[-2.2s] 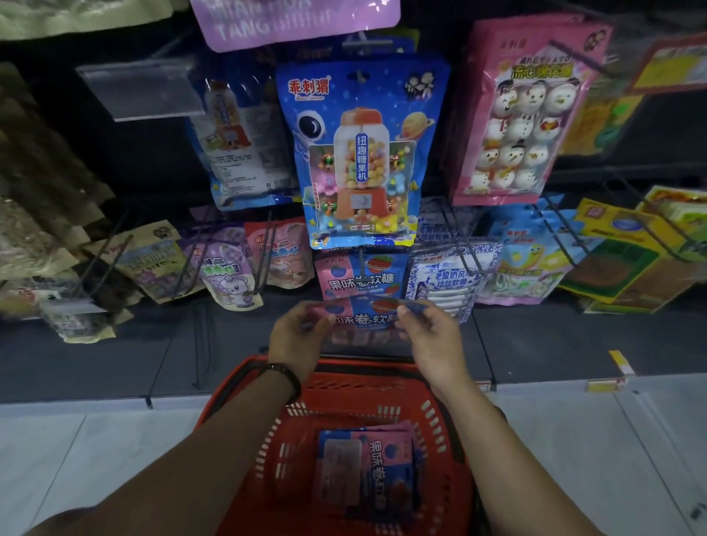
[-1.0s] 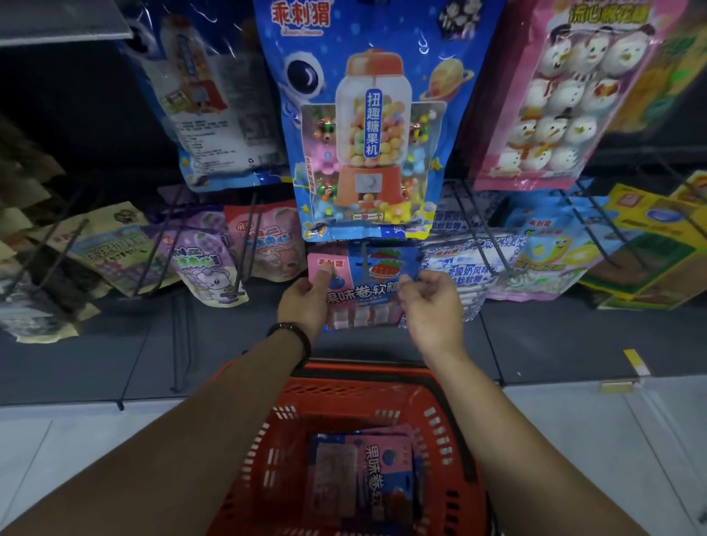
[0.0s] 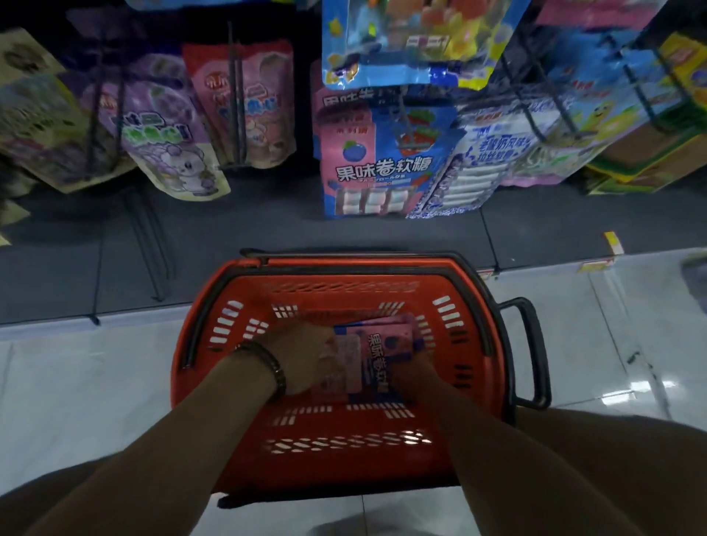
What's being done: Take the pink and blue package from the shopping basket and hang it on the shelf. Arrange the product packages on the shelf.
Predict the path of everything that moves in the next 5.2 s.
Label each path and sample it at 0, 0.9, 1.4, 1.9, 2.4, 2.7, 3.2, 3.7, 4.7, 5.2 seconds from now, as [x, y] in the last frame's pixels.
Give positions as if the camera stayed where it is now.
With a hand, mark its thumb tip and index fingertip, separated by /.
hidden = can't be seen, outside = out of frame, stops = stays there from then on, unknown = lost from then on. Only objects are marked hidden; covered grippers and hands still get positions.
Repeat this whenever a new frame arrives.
pink and blue candy package: [365, 360] [372, 355] [362, 318] [401, 270] [389, 286] [399, 254] [403, 207] [402, 180] [396, 158] [396, 158]
left hand: [343, 355]/[335, 351] [330, 375]/[326, 303] [328, 307]/[331, 291] [428, 369]/[404, 316] [379, 288]/[377, 280] [363, 244]/[355, 248] [354, 201]/[355, 196] [359, 152]/[351, 154] [343, 297]/[338, 296] [347, 350]/[340, 345]
right hand: [389, 368]/[392, 367] [389, 350]/[382, 346] [413, 292]/[402, 282] [409, 286]/[409, 270] [462, 232]/[485, 195] [480, 217]/[484, 225] [465, 189]/[460, 186] [455, 161]/[471, 127] [412, 320]/[420, 336] [379, 352]/[383, 331]

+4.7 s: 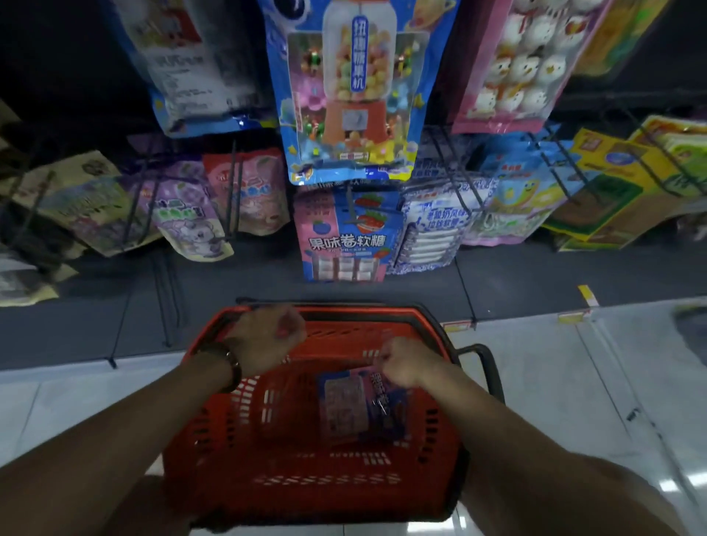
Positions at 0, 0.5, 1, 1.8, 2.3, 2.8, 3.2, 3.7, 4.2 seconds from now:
pink and blue candy package: [362, 404] [357, 400] [350, 400] [340, 376] [331, 355] [343, 336] [355, 341] [357, 283] [357, 261]
left hand: [307, 337]/[303, 336] [314, 386]/[311, 382] [306, 365]/[302, 361] [314, 392]/[299, 387] [304, 408]/[308, 388] [384, 431]/[331, 350] [346, 356]/[335, 367] [323, 298]/[324, 284] [325, 257]/[326, 258]
right hand: [376, 361]/[385, 377] [360, 398]/[367, 378] [346, 407]/[360, 362] [333, 372]/[317, 347] [362, 367]/[357, 353] [357, 365]/[355, 347] [405, 318]/[422, 292] [402, 269]/[399, 263] [393, 250]/[390, 243]

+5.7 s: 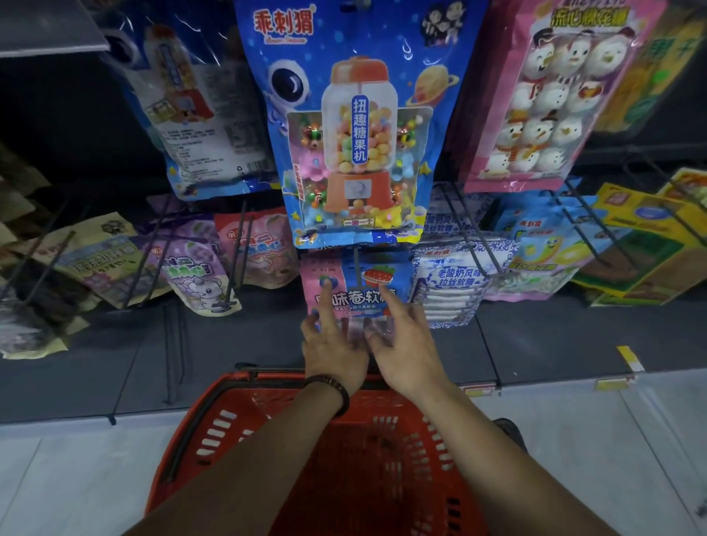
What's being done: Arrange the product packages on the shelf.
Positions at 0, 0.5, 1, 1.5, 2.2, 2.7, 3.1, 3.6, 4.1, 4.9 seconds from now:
pink and blue candy package: [357, 298] [351, 270] [360, 276] stops
white and blue yogurt candy package: [456, 283] [456, 283] [456, 283] [464, 274] [500, 230] hidden hidden hidden hidden hidden
blue gumball machine candy bag: [359, 119] [359, 119] [359, 119] [359, 119] [359, 119] [359, 119] [358, 118] [355, 85] [351, 59] hidden
left hand: [362, 328]/[329, 277] [360, 295]/[326, 248] [376, 322]/[331, 280] [459, 333]/[437, 265] [458, 280]/[426, 229] [431, 342]/[440, 338] [358, 262]/[369, 145] [349, 214]/[356, 104] [336, 218]/[355, 102] unknown
right hand: [370, 327]/[382, 279] [363, 295]/[370, 253] [392, 314]/[385, 298] [473, 302]/[481, 266] [460, 273]/[470, 241] [466, 343]/[461, 331] [408, 237]/[417, 124] [379, 187]/[387, 90] [392, 193]/[390, 75] unknown

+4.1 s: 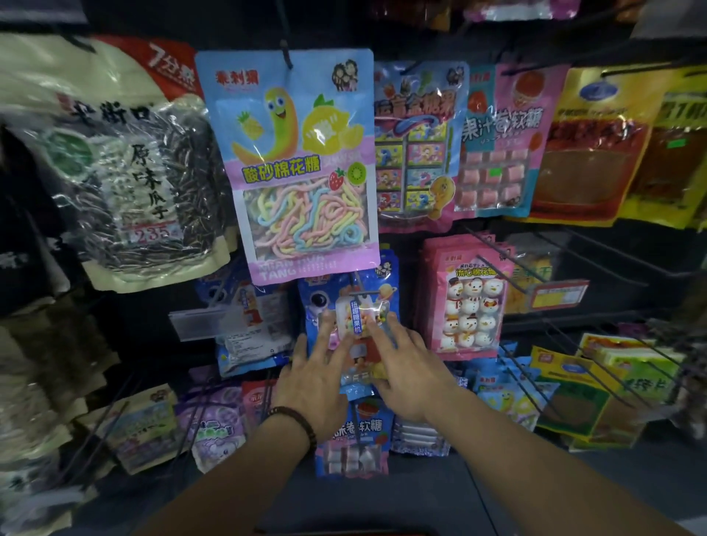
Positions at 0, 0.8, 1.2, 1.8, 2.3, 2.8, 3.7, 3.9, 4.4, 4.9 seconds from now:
blue gumball machine candy bag: [351, 320] [255, 219] stops
blue and lilac marshmallow bag: [296, 166] [303, 164] [311, 180] [313, 185] [295, 160] stops
cream bag of black sunflower seeds: [127, 164] [127, 164] [127, 164] [127, 164] [132, 167] [148, 163] [139, 146] stops
left hand: [342, 394]/[353, 328] [249, 233]/[255, 137] [276, 204]/[277, 106] [281, 196]/[275, 107] [179, 222]/[172, 161] [171, 232]/[91, 101] [43, 205]/[31, 159] outside outside outside
right hand: [376, 377]/[371, 313] [337, 202]/[306, 109] [329, 186]/[305, 102] [327, 177]/[313, 105] [247, 192]/[240, 116] [158, 221]/[123, 113] [89, 205]/[93, 133] outside outside outside

